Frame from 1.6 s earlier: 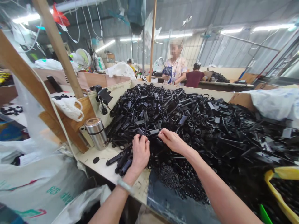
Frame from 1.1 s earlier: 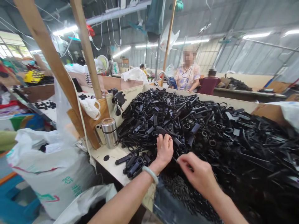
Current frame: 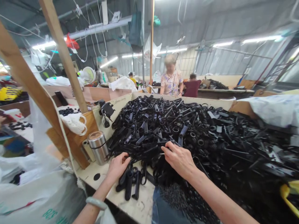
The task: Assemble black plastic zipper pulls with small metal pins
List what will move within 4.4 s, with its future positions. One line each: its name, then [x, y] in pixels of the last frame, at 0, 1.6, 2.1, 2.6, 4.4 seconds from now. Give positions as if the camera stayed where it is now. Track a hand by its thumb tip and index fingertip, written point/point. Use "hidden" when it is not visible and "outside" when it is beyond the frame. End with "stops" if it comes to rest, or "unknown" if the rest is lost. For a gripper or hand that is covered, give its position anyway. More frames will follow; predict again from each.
small bunch of black zipper pulls: [128, 180] [128, 180] [128, 180] [125, 177] [123, 172]

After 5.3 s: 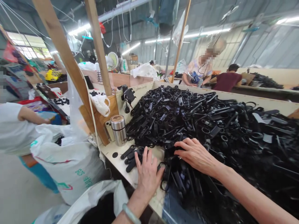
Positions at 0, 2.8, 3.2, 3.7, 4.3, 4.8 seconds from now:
small bunch of black zipper pulls: [133, 157] [127, 151] stops
right hand: [180, 153]/[175, 154] outside outside outside [243, 198]/[236, 184] [257, 206]/[257, 216]

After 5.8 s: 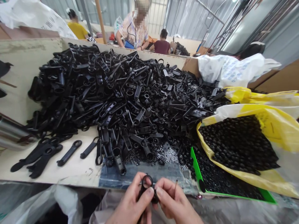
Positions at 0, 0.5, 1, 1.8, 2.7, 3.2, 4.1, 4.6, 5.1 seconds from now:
black plastic zipper pull with ring end: [144, 193] [142, 193] [136, 204] [141, 198] outside outside [146, 197] [137, 196] [137, 203]
small black plastic ring insert: [156, 194] [155, 187] [154, 187] [147, 194] hidden hidden [149, 192] [141, 185] [143, 189]
left hand: [153, 182]/[151, 186] [151, 189]/[150, 178] [142, 179]/[148, 193] [147, 201]/[146, 182] outside/[151, 222] outside [136, 201]/[147, 191] [148, 198]/[142, 180] [147, 200]/[149, 187]
right hand: [157, 187]/[155, 196] [157, 187]/[154, 184] [157, 183]/[154, 183] [150, 190]/[144, 187] unknown

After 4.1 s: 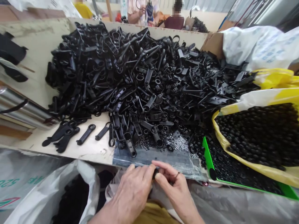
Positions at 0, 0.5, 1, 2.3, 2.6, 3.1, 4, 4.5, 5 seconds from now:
black plastic zipper pull with ring end: [154, 176] [146, 174] [146, 180] [144, 147] [143, 146] [135, 151] [141, 161] [144, 165] [148, 166]
small black plastic ring insert: [156, 172] [150, 166] [151, 169] hidden hidden hidden hidden hidden hidden
small metal pin: hidden hidden hidden hidden hidden [148, 151] [154, 158] [156, 162] hidden
left hand: [145, 178]/[154, 172] [157, 177]/[150, 162] [156, 178]/[156, 168] [142, 147]/[146, 145] [145, 145]/[145, 150] [147, 148]/[146, 155] [154, 155]/[149, 159] [156, 161]/[150, 165] [151, 175]/[148, 160]
right hand: [153, 171]/[149, 163] [155, 164]/[145, 160] [152, 171]/[144, 163] [158, 155]/[155, 160] [159, 157]/[156, 160] [151, 152]/[148, 153] [156, 160]/[154, 159] [159, 163]/[156, 162] [154, 166]/[151, 165]

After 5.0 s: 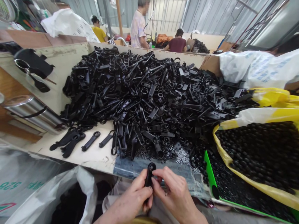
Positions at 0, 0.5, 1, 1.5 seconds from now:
left hand: [152, 188]/[149, 172] [151, 177]/[149, 175] stops
right hand: [155, 178]/[153, 177] [155, 181]/[150, 177] [164, 188]/[152, 180] [158, 185]/[150, 185]

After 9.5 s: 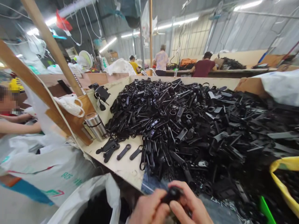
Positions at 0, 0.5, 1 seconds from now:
black plastic zipper pull: [136, 153] [139, 150] [144, 179]

